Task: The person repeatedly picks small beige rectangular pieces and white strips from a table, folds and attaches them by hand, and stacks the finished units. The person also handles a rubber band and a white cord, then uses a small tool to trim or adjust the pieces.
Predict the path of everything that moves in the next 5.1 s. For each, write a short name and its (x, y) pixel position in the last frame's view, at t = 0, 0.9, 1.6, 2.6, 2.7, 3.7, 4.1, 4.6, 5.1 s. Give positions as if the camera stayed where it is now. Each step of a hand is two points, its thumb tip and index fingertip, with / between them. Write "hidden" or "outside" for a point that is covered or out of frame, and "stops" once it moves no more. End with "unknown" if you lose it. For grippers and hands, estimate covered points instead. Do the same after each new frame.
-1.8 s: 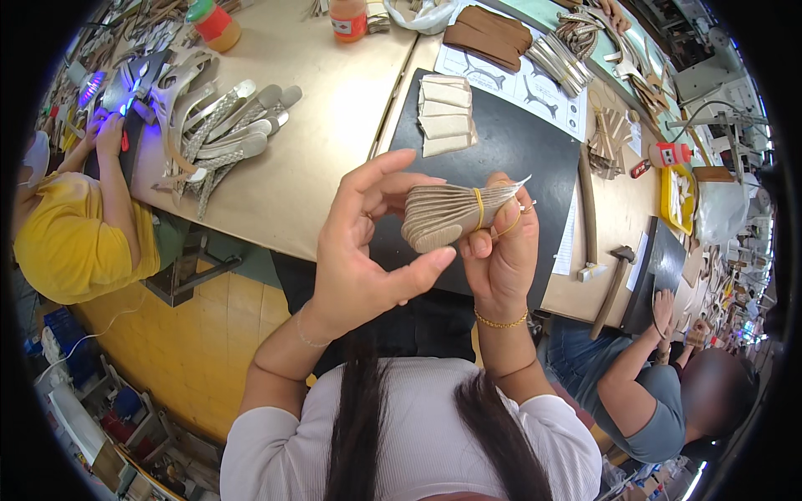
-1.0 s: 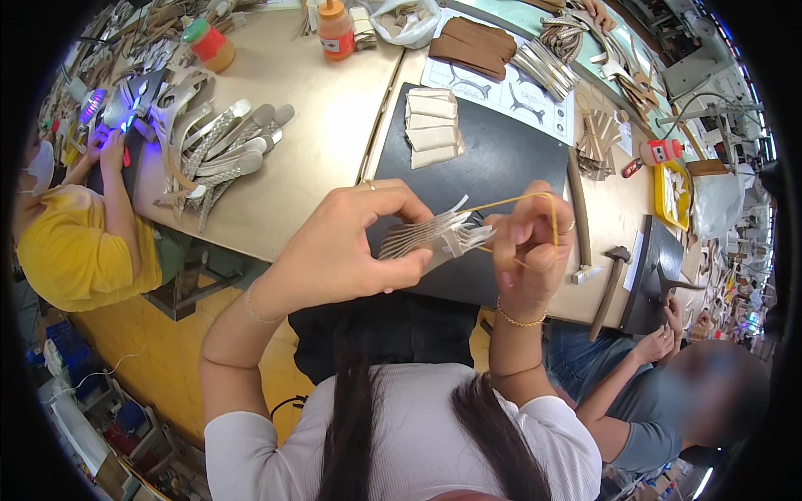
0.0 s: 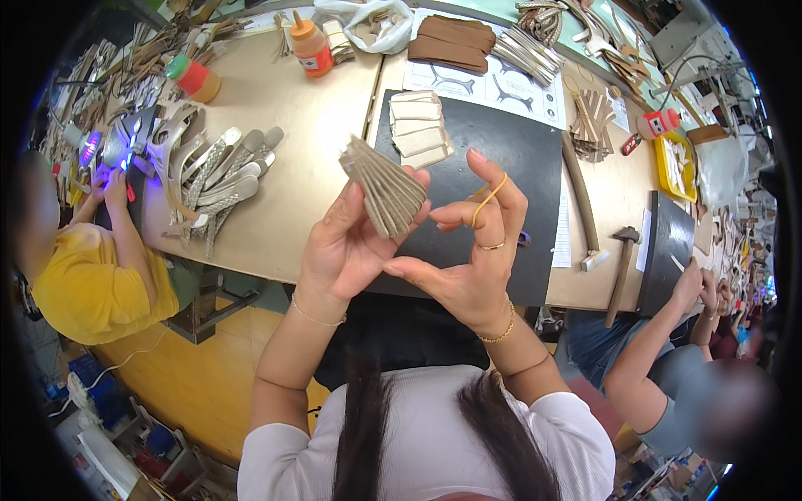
bundle of beige tabs: (383, 188) (354, 201) (384, 185) (409, 245) (403, 241) (396, 222) (396, 222) (400, 232) (406, 241)
yellow rubber band: (489, 200) (459, 196) (437, 189) (445, 195) (440, 188) (440, 189) (441, 190) (444, 196) (458, 205)
left hand: (337, 180)/(391, 158) (339, 219)/(356, 163) (363, 205)/(367, 174) (390, 231)/(408, 227) (393, 234)/(405, 233) (387, 243)/(385, 212) (389, 240)/(386, 215) (394, 249)/(395, 225) (398, 264)/(398, 231)
right hand: (385, 265)/(437, 211) (383, 243)/(413, 217) (421, 205)/(415, 203) (445, 259)/(453, 227) (437, 251)/(445, 220) (444, 214)/(446, 161) (436, 218)/(438, 163) (409, 244)/(413, 187) (411, 245)/(425, 184)

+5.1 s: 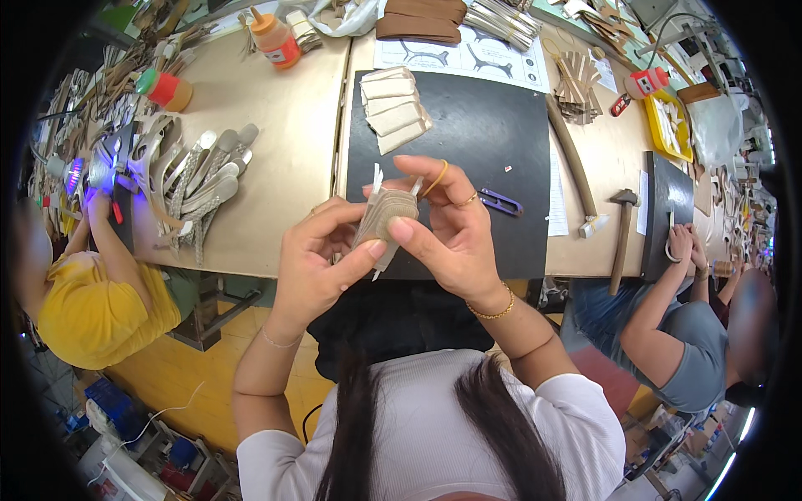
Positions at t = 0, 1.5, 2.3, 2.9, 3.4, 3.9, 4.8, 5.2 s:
bundle of beige tabs: (386, 222) (399, 243) (394, 247) (370, 229) (320, 180) (376, 196) (286, 88) (227, 77)
yellow rubber band: (436, 178) (471, 224) (425, 211) (367, 239) (366, 197) (387, 207) hidden hidden
left hand: (380, 246)/(378, 213) (399, 246)/(397, 235) (396, 258)/(391, 242) (355, 245)/(366, 221) (304, 179)/(323, 167) (370, 222)/(339, 155) (286, 99)/(277, 78) (236, 79)/(220, 85)
right hand: (390, 226)/(398, 160) (423, 268)/(403, 229) (446, 258)/(411, 225) (411, 232)/(408, 220) (457, 258)/(448, 254) (404, 242)/(395, 127) (426, 197)/(416, 198) (432, 191)/(423, 194)

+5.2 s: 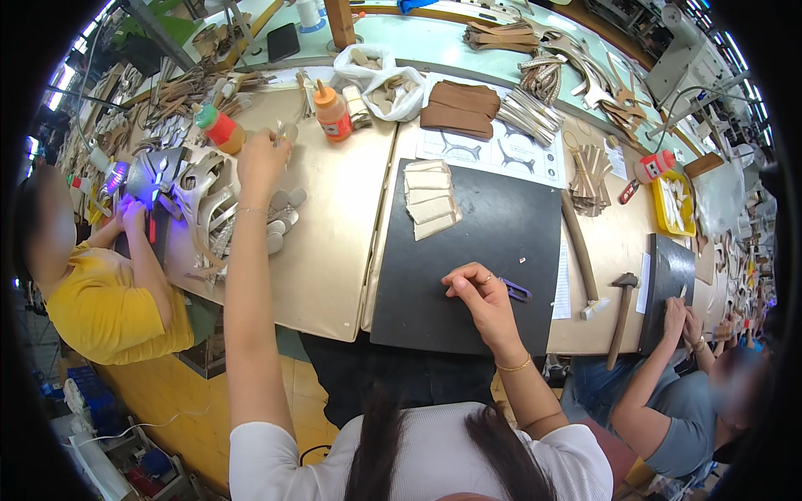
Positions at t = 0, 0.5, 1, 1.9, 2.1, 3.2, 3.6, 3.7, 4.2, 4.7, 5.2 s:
long white cord: (157, 426) (157, 426) (157, 426) (124, 457) (141, 472) hidden (191, 474) (205, 474) outside (250, 395) (263, 397)
left hand: (290, 140)/(274, 140) (370, 178)/(350, 142) (362, 279)/(340, 236) unknown
right hand: (456, 278)/(448, 279) (481, 320)/(446, 308) outside outside/(157, 484) outside/(141, 461) (151, 473)/(154, 463) (350, 416)/(358, 418) (376, 400)/(383, 403) (444, 362)/(448, 362) (569, 378)/(557, 358) (536, 339)/(535, 327)

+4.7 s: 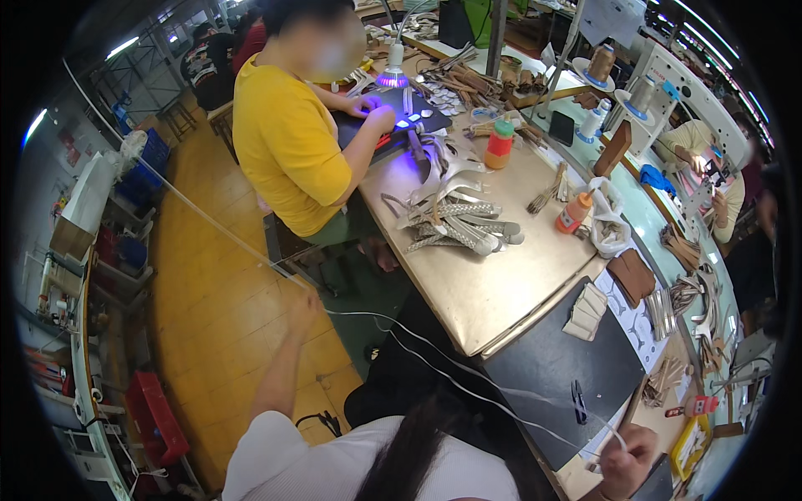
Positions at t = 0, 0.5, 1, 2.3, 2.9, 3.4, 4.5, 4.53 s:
long white cord: (376, 316) (369, 327) (453, 357) (534, 386) (496, 380) (480, 352) (500, 410) (500, 410)
left hand: (309, 293)/(310, 296) (299, 311)/(299, 318) (447, 374)/(465, 344) (251, 223)/(251, 231) (324, 292)/(316, 296) (381, 295)/(370, 297) (300, 292)/(297, 294) (299, 293)/(296, 295)
right hand: (618, 457)/(614, 445) (628, 413)/(621, 414) (519, 408)/(516, 405) (647, 427)/(638, 432) (565, 385)/(561, 376) (487, 372)/(476, 383) (675, 454)/(658, 467) (677, 455)/(660, 468)

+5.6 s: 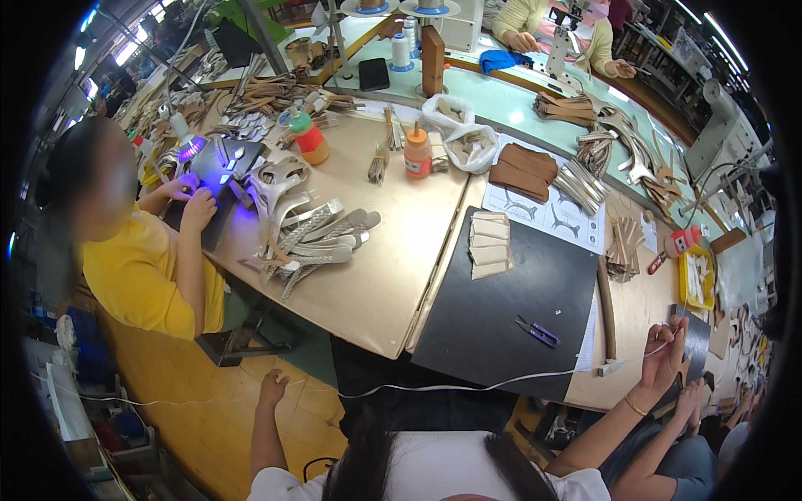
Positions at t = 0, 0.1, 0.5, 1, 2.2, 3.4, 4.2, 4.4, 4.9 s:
long white cord: (439, 387) (439, 388) (451, 396) (500, 389) (510, 353) (506, 381) (502, 384) (502, 385) (475, 340)
beige rectangular piece: hidden hidden hidden hidden (488, 264) (464, 342) stops
left hand: (285, 376)/(279, 376) (290, 376)/(284, 376) (390, 332)/(380, 333) (493, 255)/(493, 231) (483, 248)/(485, 241) (454, 369)/(459, 343) stops
right hand: (681, 333)/(683, 315) (679, 340)/(683, 323) (644, 353)/(660, 313) (580, 366)/(570, 362) (592, 305)/(586, 300) (478, 334)/(477, 340) (467, 330)/(467, 338) (467, 331)/(468, 339) (484, 339)/(485, 348)

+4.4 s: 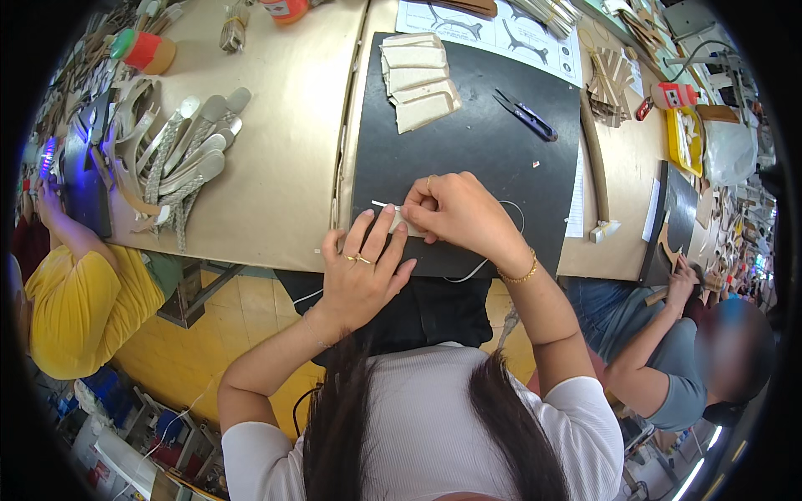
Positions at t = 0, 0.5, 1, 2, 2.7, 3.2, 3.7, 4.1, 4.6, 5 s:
long white cord: (476, 272) (427, 215) (439, 218) (443, 224) (442, 221) (439, 220) (440, 219) (436, 217) (430, 224) (427, 223)
beige rectangular piece: (401, 222) (409, 222) (409, 222) (423, 238) stops
left hand: (404, 262)/(401, 227) (405, 261)/(404, 228) (402, 260)/(400, 227) (400, 244)/(430, 219) (392, 225)/(432, 215) (392, 248)/(421, 228) (397, 247)/(422, 225) (404, 254)/(415, 229) (412, 257)/(422, 227) (413, 256)/(422, 235)
right hand: (412, 207)/(417, 216) (439, 213)/(443, 222) (454, 217)/(460, 226) (462, 255)/(453, 230) (465, 255)/(457, 229) (463, 247)/(454, 226) (464, 244)/(453, 224) (455, 235)/(455, 214) (446, 247)/(441, 227) (446, 255)/(439, 231)

